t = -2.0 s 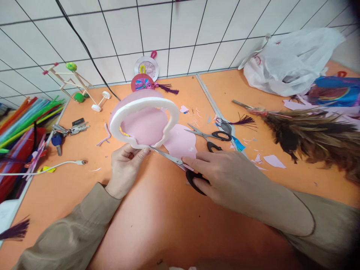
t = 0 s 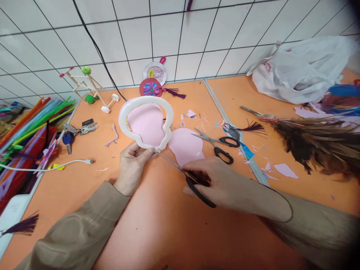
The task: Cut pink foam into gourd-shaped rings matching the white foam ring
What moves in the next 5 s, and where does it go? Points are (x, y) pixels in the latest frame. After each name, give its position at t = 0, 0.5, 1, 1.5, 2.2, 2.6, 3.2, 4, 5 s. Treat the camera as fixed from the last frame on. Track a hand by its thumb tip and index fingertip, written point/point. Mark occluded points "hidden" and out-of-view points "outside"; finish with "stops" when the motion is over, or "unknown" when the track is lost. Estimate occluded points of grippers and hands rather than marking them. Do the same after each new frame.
white gourd-shaped foam ring stacked with pink foam layers: (146, 122) (148, 124) (153, 124) (149, 123) (148, 122) (148, 123) (150, 124) (148, 123) (153, 129)
large black-handled scissors: (183, 173) (183, 172) (183, 173) (178, 170) (177, 170) (178, 171) (180, 172) (181, 170) (176, 207)
right hand: (184, 186)/(202, 187) (182, 188)/(200, 188) (181, 189)/(202, 190) (184, 187)/(196, 188) (181, 186)/(193, 186) (185, 185)/(194, 189) (184, 186)/(194, 190) (188, 184)/(194, 188) (194, 218)/(185, 209)

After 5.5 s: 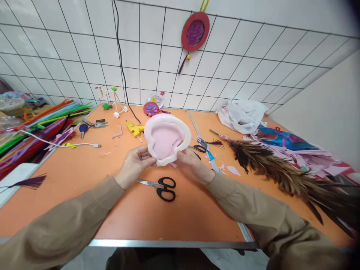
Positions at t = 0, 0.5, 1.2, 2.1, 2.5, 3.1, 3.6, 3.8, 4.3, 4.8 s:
white gourd-shaped foam ring stacked with pink foam layers: (167, 138) (167, 149) (167, 151) (169, 154) stops
left hand: (162, 159)/(159, 154) (163, 169)/(162, 162) (164, 171)/(161, 164) (165, 173)/(162, 168) (164, 170)/(163, 170) (166, 169)/(163, 171) (155, 153)/(161, 166) (154, 153)/(161, 167) (165, 166)/(160, 171) (166, 168)/(160, 171)
right hand: (173, 149)/(163, 148) (175, 146)/(172, 144) (179, 143)/(178, 146) (181, 140)/(180, 141) stops

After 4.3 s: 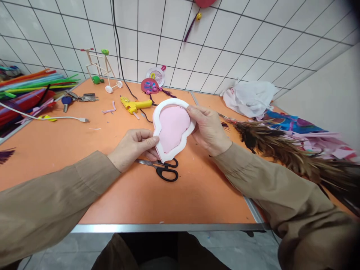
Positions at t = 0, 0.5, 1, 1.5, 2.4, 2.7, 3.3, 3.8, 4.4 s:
white gourd-shaped foam ring stacked with pink foam layers: (173, 128) (173, 128) (157, 114) (158, 114) (156, 115) (156, 116) (155, 116) (154, 116) (148, 109)
left hand: (166, 138)/(160, 146) (167, 141)/(159, 147) (157, 128)/(153, 133) (159, 128)/(155, 133) (158, 130)/(155, 132) (157, 130)/(152, 132) (156, 130)/(152, 129) (158, 135)/(158, 131) (159, 131)/(156, 133)
right hand: (185, 107)/(185, 112) (188, 103)/(184, 113) (181, 108)/(170, 125) (169, 127)/(169, 132) (169, 126)/(170, 132) (170, 126)/(170, 133) (169, 127)/(171, 136) (171, 127)/(173, 135) (182, 119)/(180, 113)

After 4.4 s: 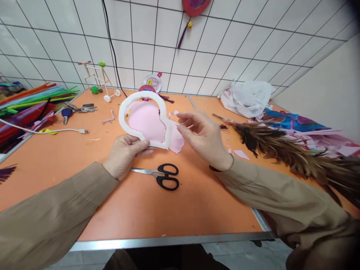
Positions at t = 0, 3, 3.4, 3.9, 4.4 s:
white gourd-shaped foam ring stacked with pink foam layers: (145, 120) (154, 95) (154, 95) (155, 97) (157, 98)
large black-handled scissors: (156, 173) (185, 127) (185, 132) (185, 133) hidden
left hand: (157, 141)/(155, 142) (163, 111)/(160, 115) (162, 113)/(158, 116) (160, 112)/(155, 115) (160, 114)/(154, 116)
right hand: (179, 127)/(178, 122) (185, 132)/(188, 140) (189, 138)/(192, 145) (187, 140)/(193, 147) unknown

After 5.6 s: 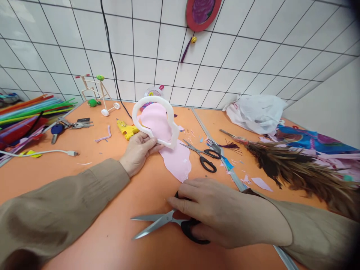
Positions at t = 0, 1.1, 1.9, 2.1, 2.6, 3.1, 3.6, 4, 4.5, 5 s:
white gourd-shaped foam ring stacked with pink foam layers: (156, 121) (156, 120) (147, 100) (154, 105) (158, 98) (163, 109) (165, 101) (164, 103) (164, 104) (164, 107)
large black-handled scissors: (170, 218) (132, 206) (133, 189) (136, 188) (142, 187) (133, 194) stops
left hand: (162, 138)/(159, 138) (159, 133)/(156, 135) (146, 113)/(143, 117) (147, 117)/(145, 118) (157, 115)/(152, 123) (157, 123)/(153, 125) (158, 121)/(154, 124) (163, 123)/(158, 126) (163, 119)/(157, 125) (161, 116)/(157, 124)
right hand: (188, 226)/(181, 217) (148, 220)/(135, 192) (152, 201)/(138, 188) (155, 199)/(137, 192) (157, 199)/(146, 196) (193, 134)/(211, 62) (182, 75)/(173, 73) (178, 74)/(174, 82) (176, 78)/(175, 86) (177, 78)/(177, 87)

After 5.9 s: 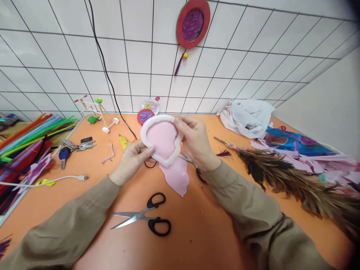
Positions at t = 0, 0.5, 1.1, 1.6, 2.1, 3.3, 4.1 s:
white gourd-shaped foam ring stacked with pink foam layers: (163, 139) (152, 129) (151, 129) (153, 128) (151, 130) (151, 135) (147, 130)
left hand: (159, 147)/(156, 151) (150, 139)/(151, 142) (150, 139)/(151, 141) (147, 139)/(151, 144) (158, 153)/(160, 150) (160, 158)/(161, 155) (158, 149)/(159, 149)
right hand: (174, 119)/(171, 124) (172, 123)/(169, 133) (164, 133)/(165, 135) (166, 132)/(167, 135) (164, 134)/(165, 137) (164, 136)/(163, 139) (172, 129)/(169, 124)

